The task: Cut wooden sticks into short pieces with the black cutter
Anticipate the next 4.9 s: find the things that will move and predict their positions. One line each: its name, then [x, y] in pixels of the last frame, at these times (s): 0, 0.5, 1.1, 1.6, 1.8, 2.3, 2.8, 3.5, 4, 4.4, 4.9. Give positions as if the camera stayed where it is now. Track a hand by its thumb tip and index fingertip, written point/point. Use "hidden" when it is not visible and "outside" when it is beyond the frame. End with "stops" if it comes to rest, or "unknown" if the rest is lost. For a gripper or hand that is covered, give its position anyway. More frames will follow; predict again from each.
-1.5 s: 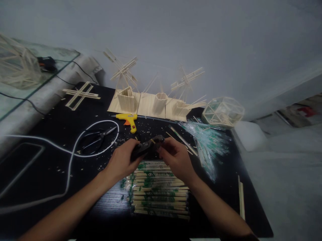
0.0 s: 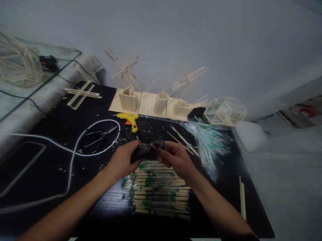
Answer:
black cutter: [148, 149] [148, 148] [151, 154] [151, 154] [151, 151] [150, 146] [152, 148] [143, 135] [145, 139] [150, 144] [151, 143]
thin wooden stick: [164, 156] [164, 156] [173, 174] [178, 180] [181, 181] [189, 162] [218, 132] [188, 150] [170, 147] hidden hidden
left hand: [139, 155]/[141, 154] [139, 154]/[136, 156] [147, 157]/[142, 158] [146, 156]/[137, 165] [145, 154]/[137, 163] [145, 149]/[136, 159] [146, 150]/[138, 160] [137, 142]/[132, 158] [142, 146]/[137, 150] [148, 152]/[138, 146] [147, 151]/[137, 146]
right hand: [158, 150]/[161, 156] [157, 146]/[162, 154] [161, 164]/[158, 151] [160, 162]/[155, 149] [163, 160]/[156, 143] [178, 138]/[176, 125] [223, 121]/[235, 115] [184, 131]/[186, 125] [162, 140]/[160, 144] [160, 142]/[161, 149] [160, 141]/[163, 145]

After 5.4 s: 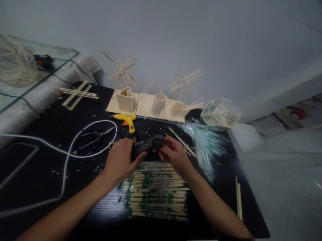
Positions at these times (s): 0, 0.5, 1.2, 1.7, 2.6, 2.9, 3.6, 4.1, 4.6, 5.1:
black cutter: [148, 144] [148, 144] [143, 141] [136, 132] [136, 133] [131, 132] [141, 140] [146, 145] stops
thin wooden stick: hidden hidden [161, 150] [165, 155] [155, 154] stops
thin wooden stick: [154, 146] [154, 146] [154, 146] [154, 146] [159, 141] [167, 132] [166, 144] hidden hidden hidden
left hand: [144, 152]/[135, 147] [144, 152]/[135, 150] [141, 147]/[133, 157] [131, 137]/[134, 153] [131, 139]/[134, 152] [126, 137]/[133, 150] [138, 147]/[136, 151] [143, 152]/[139, 152] [143, 151]/[137, 156] [144, 151]/[134, 159]
right hand: [157, 145]/[160, 145] [158, 144]/[161, 146] [157, 144]/[158, 145] [152, 154]/[148, 154] [175, 144]/[170, 145] [185, 134]/[184, 133] [163, 141]/[160, 141] [157, 145]/[159, 152] stops

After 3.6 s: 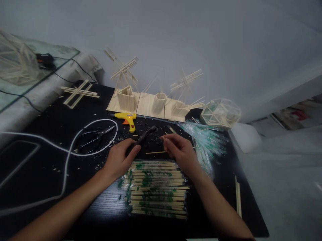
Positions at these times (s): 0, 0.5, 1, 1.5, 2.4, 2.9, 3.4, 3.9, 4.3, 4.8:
black cutter: [142, 139] [147, 144] [147, 144] [147, 144] [146, 141] [148, 146] [148, 145] [149, 144] [147, 144] [139, 132]
left hand: [138, 146]/[137, 150] [143, 151]/[139, 151] [144, 150]/[138, 154] [144, 150]/[135, 157] [143, 147]/[132, 158] [146, 151]/[132, 155] [146, 151]/[133, 154] [145, 151]/[134, 154] [144, 150]/[135, 153] [137, 142]/[135, 150]
right hand: [164, 140]/[160, 140] [158, 143]/[159, 151] [157, 143]/[158, 150] [156, 142]/[158, 151] [162, 139]/[161, 140] [159, 146]/[156, 142] [168, 142]/[169, 144] [271, 119]/[268, 117] [232, 115]/[220, 115] [175, 134]/[171, 130]

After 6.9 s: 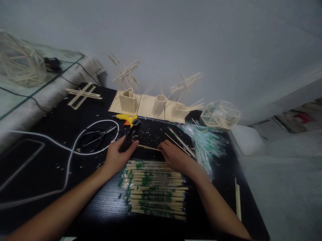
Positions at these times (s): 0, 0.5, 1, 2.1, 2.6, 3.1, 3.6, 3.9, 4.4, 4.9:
black cutter: [131, 135] [137, 120] [161, 122] [161, 124] [161, 126] [151, 129] [154, 131] [153, 132] [153, 132] [127, 109]
thin wooden stick: [158, 151] [168, 139] [162, 137] [163, 137] [164, 139] [163, 140] [163, 141] [162, 141] [163, 141] [175, 148]
thin wooden stick: [156, 149] [165, 134] [162, 134] [163, 135] [164, 136] [163, 137] [162, 137] [161, 137] [162, 137] [151, 120]
left hand: [137, 143]/[133, 147] [148, 135]/[146, 135] [167, 137]/[163, 134] [165, 136]/[163, 134] [166, 137]/[163, 136] [138, 133]/[145, 119] [137, 132]/[147, 121] [132, 131]/[142, 126] [130, 130]/[140, 126] [129, 117]/[127, 115]
right hand: [163, 152]/[158, 152] [166, 139]/[161, 143] [160, 142]/[157, 143] [158, 144]/[156, 144] [162, 139]/[158, 138] [159, 140]/[158, 141] [160, 140]/[159, 139] [160, 140]/[160, 140] [160, 140]/[160, 140] [167, 145]/[166, 146]

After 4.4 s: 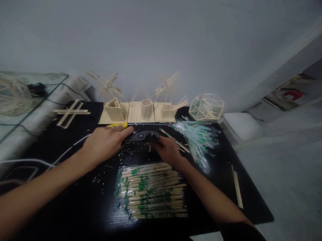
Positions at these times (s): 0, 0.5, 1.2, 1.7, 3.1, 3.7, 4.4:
black cutter: [141, 137] [110, 120] [139, 144] [136, 143] [140, 147] stops
thin wooden stick: [150, 143] [165, 148] [163, 148] [159, 146] hidden hidden hidden
thin wooden stick: [151, 140] [137, 126] [156, 149] [156, 152] [151, 150] [151, 152] [155, 164]
left hand: [118, 139]/[128, 133] [113, 127]/[112, 125] [135, 149]/[134, 152] [132, 148]/[128, 158] [132, 154]/[130, 155] [132, 156]/[131, 156] [134, 152]/[127, 163]
right hand: [149, 143]/[149, 143] [158, 147]/[158, 148] [158, 146]/[157, 146] [157, 143]/[157, 143] [146, 147]/[151, 153] [146, 149]/[150, 152] [146, 153]/[150, 139]

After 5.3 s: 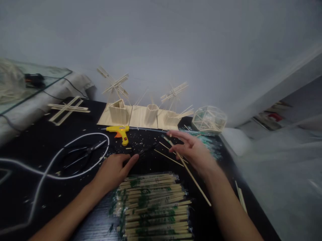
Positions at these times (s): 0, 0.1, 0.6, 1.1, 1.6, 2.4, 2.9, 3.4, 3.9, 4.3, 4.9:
black cutter: [147, 149] [146, 151] [146, 152] [136, 141] [142, 147] [146, 150] [146, 150] [145, 150] [145, 150] [146, 150] [137, 145]
thin wooden stick: [188, 171] [204, 157] [215, 144] [168, 160] [164, 165] [164, 167] [166, 167] stops
left hand: [138, 157]/[130, 170] [138, 156]/[130, 170] [139, 157]/[130, 170] [132, 147]/[127, 168] [136, 155]/[132, 165] [138, 159]/[130, 158] [138, 159]/[130, 158] [138, 159]/[131, 158] [138, 159]/[131, 155] [138, 159]/[131, 157] [132, 146]/[131, 170]
right hand: [174, 147]/[172, 132] [195, 134]/[198, 124] [213, 129]/[219, 120] [161, 145]/[161, 139] [154, 153]/[156, 147] [153, 154]/[156, 151] [153, 153]/[156, 151] [153, 154]/[156, 152] [152, 154]/[156, 152] [152, 154]/[156, 153] [154, 151]/[154, 146]

